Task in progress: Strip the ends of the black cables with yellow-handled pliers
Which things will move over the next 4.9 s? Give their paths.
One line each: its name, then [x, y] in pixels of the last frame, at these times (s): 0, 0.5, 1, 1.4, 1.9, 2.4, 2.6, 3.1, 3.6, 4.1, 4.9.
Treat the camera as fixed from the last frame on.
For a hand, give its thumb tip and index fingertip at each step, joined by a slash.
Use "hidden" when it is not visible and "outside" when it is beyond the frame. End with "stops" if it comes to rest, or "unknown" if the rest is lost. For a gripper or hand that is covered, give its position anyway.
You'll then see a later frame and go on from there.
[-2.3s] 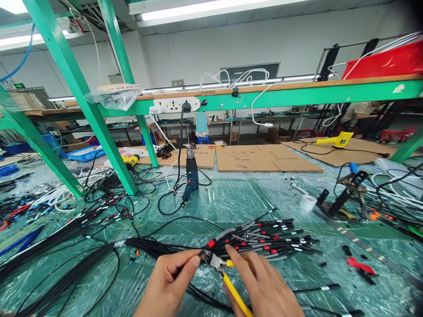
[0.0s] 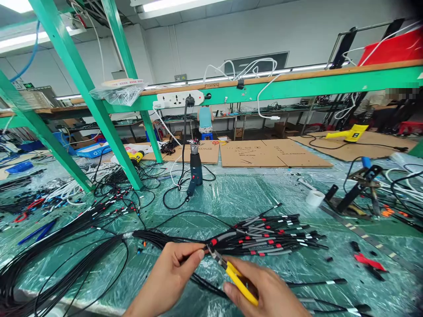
yellow-handled pliers: [231, 270] [230, 270] [225, 270] [224, 263] [225, 263] [223, 267] [224, 264] [227, 274] [226, 266] [224, 265] [223, 260]
black cable with grey sleeve and red band: [207, 247] [207, 249] [205, 246] [203, 241] [202, 240] [199, 241] [202, 250] [203, 249] [205, 248] [204, 246] [201, 240]
left hand: [209, 251]/[218, 254] [209, 250]/[216, 263] [204, 244]/[197, 265] [200, 246]/[193, 273] [205, 246]/[197, 274] [200, 244]/[191, 271] [200, 248]/[189, 277] [206, 250]/[211, 277] [207, 249]/[201, 276] [203, 245]/[192, 271] [205, 247]/[202, 270]
right hand: [228, 281]/[223, 273] [226, 280]/[221, 274] [227, 284]/[218, 261] [235, 276]/[225, 238] [229, 270]/[229, 236] [223, 278]/[222, 248] [230, 271]/[225, 238] [221, 288]/[226, 291] [229, 277]/[227, 263] [224, 281]/[223, 264] [226, 266]/[227, 236]

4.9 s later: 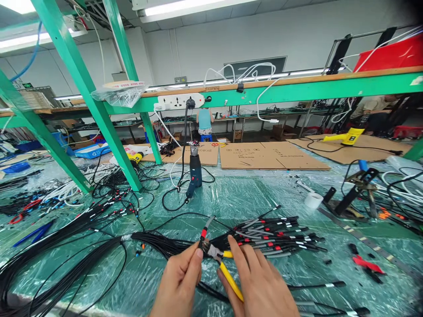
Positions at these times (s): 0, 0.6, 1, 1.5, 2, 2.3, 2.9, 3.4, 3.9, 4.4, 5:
yellow-handled pliers: [223, 262] [221, 266] [224, 262] [225, 266] [224, 266] [226, 264] [224, 264] [226, 267] [223, 268] [224, 266] [225, 272]
black cable with grey sleeve and red band: [202, 242] [200, 243] [200, 246] [203, 252] [203, 250] [205, 250] [203, 248] [203, 249] [202, 248] [204, 255] [203, 253]
left hand: [206, 249]/[202, 273] [204, 250]/[211, 262] [196, 245]/[184, 277] [202, 247]/[186, 273] [204, 247]/[190, 272] [207, 248]/[191, 274] [204, 243]/[190, 274] [204, 246]/[195, 268] [202, 243]/[205, 261] [208, 250]/[204, 272] [206, 256]/[206, 276]
right hand: [226, 268]/[227, 238] [224, 275]/[221, 251] [229, 269]/[226, 237] [234, 274]/[226, 255] [230, 275]/[226, 249] [237, 273]/[227, 248] [229, 272]/[224, 251] [219, 274]/[229, 290] [222, 276]/[220, 268] [233, 275]/[225, 256] [217, 285]/[228, 295]

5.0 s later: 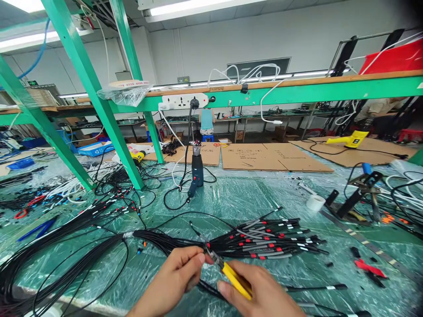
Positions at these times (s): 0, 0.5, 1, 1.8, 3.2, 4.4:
yellow-handled pliers: [227, 270] [224, 263] [223, 259] [220, 259] [224, 264] [225, 275]
black cable with grey sleeve and red band: [206, 251] [199, 242] [200, 241] [199, 239] [203, 255] [202, 252]
left hand: [209, 254]/[209, 274] [198, 245]/[192, 273] [204, 246]/[213, 257] [203, 249]/[209, 237] [202, 253]/[182, 275] [204, 247]/[186, 272]
right hand: [219, 283]/[230, 293] [230, 273]/[227, 240] [227, 270]/[227, 236] [223, 267]/[225, 239] [231, 273]/[225, 247] [215, 281]/[229, 302]

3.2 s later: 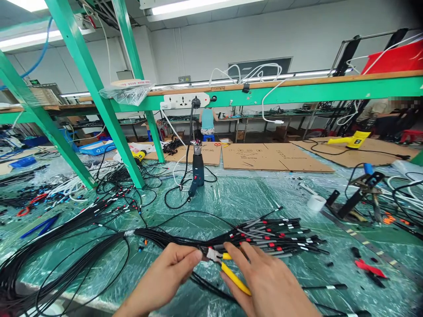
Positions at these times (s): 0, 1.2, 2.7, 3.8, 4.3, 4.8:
yellow-handled pliers: [225, 262] [225, 272] [225, 261] [223, 266] stops
black cable with grey sleeve and red band: [204, 253] [203, 250] [200, 246] [199, 242] [201, 241] [198, 243]
left hand: [203, 251]/[183, 273] [204, 245]/[187, 270] [205, 241]/[191, 265] [201, 237]/[215, 249] [200, 241]/[211, 252] [198, 240]/[208, 252]
right hand: [231, 271]/[225, 245] [216, 278]/[229, 299] [231, 269]/[225, 243] [219, 275]/[221, 277] [215, 275]/[225, 292] [219, 282]/[224, 285]

